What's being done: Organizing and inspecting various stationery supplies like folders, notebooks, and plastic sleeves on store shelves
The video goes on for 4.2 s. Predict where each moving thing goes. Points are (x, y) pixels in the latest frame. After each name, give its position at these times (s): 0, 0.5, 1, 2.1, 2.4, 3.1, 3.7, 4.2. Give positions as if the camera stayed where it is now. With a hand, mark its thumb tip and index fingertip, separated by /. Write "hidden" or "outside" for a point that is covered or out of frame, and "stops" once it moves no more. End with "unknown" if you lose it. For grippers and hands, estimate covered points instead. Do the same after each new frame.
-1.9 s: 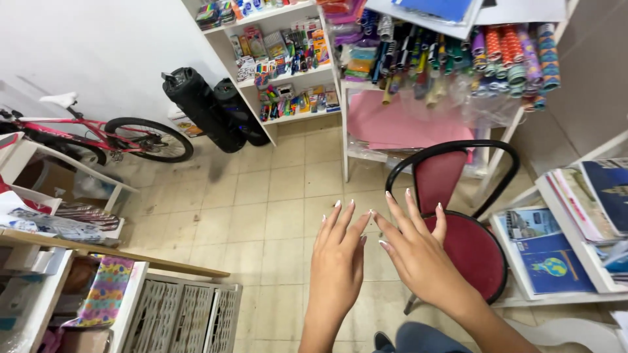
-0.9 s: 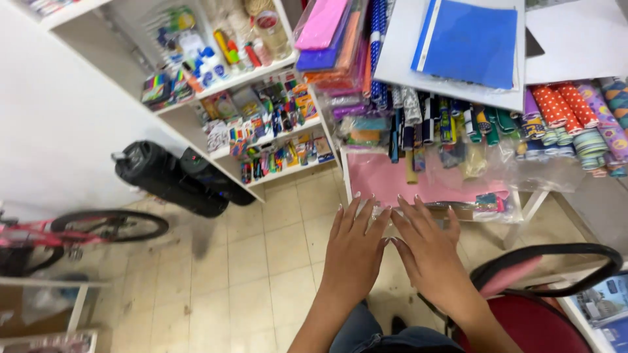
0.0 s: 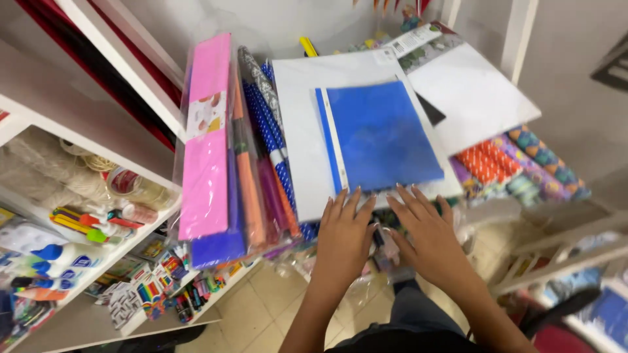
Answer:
blue plastic report folder: (378, 135) (374, 140) (378, 129) (358, 155) (353, 154) (321, 151) (306, 154) (306, 154)
left hand: (376, 227)/(374, 199) (364, 173)/(343, 151) (360, 162)/(357, 138) (332, 183)/(320, 156) (332, 178)/(318, 153) (299, 187)/(294, 157) (397, 177)/(375, 151) (354, 164)/(332, 150)
right hand: (388, 232)/(385, 200) (390, 167)/(397, 140) (400, 151)/(412, 126) (406, 165)/(409, 138) (406, 164)/(410, 144) (400, 165)/(409, 140) (404, 157)/(418, 145) (431, 139)/(436, 136)

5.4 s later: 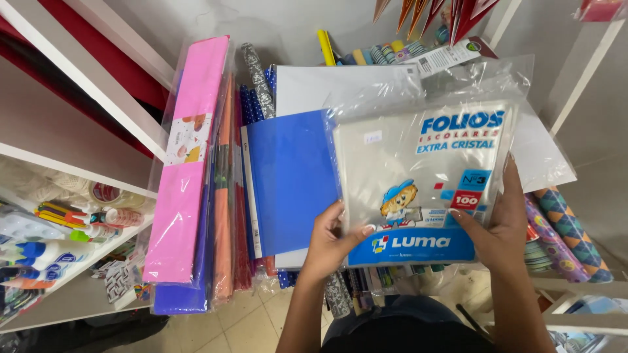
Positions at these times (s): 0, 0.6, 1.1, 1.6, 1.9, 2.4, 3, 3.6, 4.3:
blue and white Luma sleeve pack: (422, 181) (279, 327) outside hidden hidden hidden hidden outside outside
left hand: (373, 229)/(367, 202) (300, 277)/(307, 246) outside/(421, 352) outside outside outside outside outside outside
right hand: (456, 207)/(500, 149) (389, 302)/(384, 281) outside outside outside outside outside outside outside

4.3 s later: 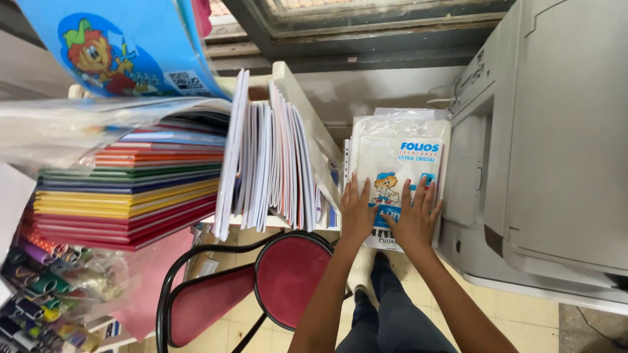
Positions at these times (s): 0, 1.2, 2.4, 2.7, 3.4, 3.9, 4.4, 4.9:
left hand: (376, 206)/(368, 178) outside outside outside outside outside outside outside
right hand: (384, 217)/(406, 183) outside outside outside outside outside outside outside

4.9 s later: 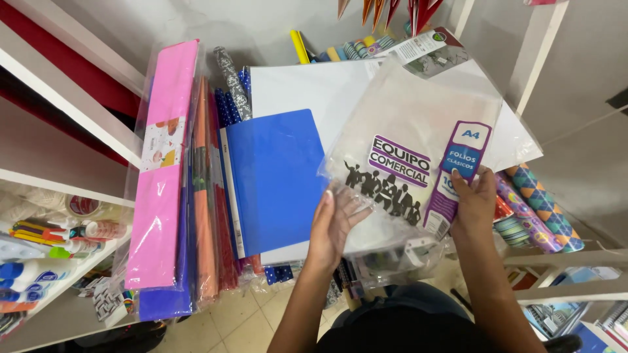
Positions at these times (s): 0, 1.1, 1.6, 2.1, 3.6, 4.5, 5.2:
purple-labelled Equipo Comercial A4 sleeve pack: (412, 152) (381, 158) (386, 157) (390, 154) (393, 153) (381, 167) (397, 187)
left hand: (327, 195)/(342, 180) (323, 211)/(298, 190) (346, 246)/(337, 208) (382, 253)/(372, 218) (321, 196)/(331, 182) (335, 202)/(346, 192) (365, 209)/(370, 173)
right hand: (452, 171)/(466, 166) (359, 240)/(371, 197) (353, 225)/(353, 197) (372, 196)/(366, 188) (376, 243)/(369, 213) (394, 223)/(399, 199) (433, 216)/(416, 203)

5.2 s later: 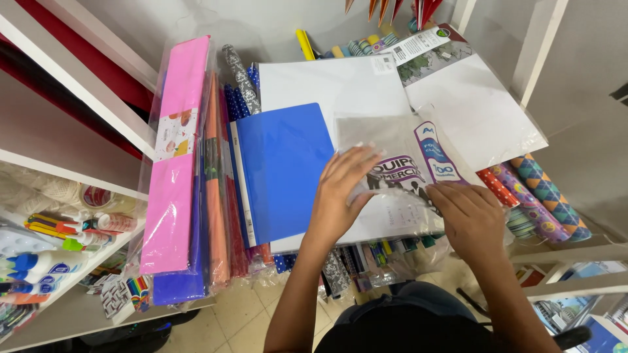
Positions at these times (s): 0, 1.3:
purple-labelled Equipo Comercial A4 sleeve pack: (407, 172) (466, 275)
left hand: (376, 193)/(382, 155) (403, 288)/(433, 269)
right hand: (443, 201)/(426, 189) (473, 324)/(471, 313)

